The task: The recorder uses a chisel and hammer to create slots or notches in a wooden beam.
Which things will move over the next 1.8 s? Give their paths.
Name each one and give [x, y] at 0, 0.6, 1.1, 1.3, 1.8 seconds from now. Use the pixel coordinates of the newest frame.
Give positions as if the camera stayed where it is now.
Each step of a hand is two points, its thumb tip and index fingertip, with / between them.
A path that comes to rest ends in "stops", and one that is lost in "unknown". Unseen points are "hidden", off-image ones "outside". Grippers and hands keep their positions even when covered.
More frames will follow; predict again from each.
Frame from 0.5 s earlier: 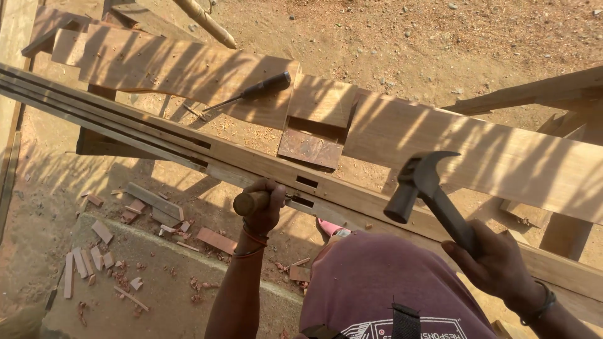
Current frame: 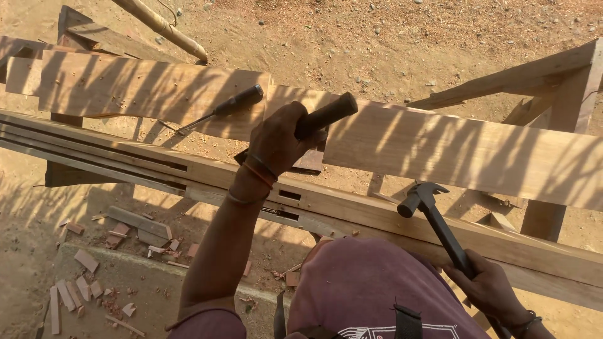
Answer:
wide chisel with wooden handle: [301, 127] [308, 102] [303, 113] [302, 115] [299, 117]
black claw hammer: [448, 239] [442, 226] [438, 226] stops
left hand: [325, 134]/[301, 121] [330, 99]/[313, 85] [319, 117]/[314, 98] [316, 119]/[311, 94] [297, 108]/[283, 85]
right hand: [445, 269]/[453, 271] [451, 265]/[452, 257] stops

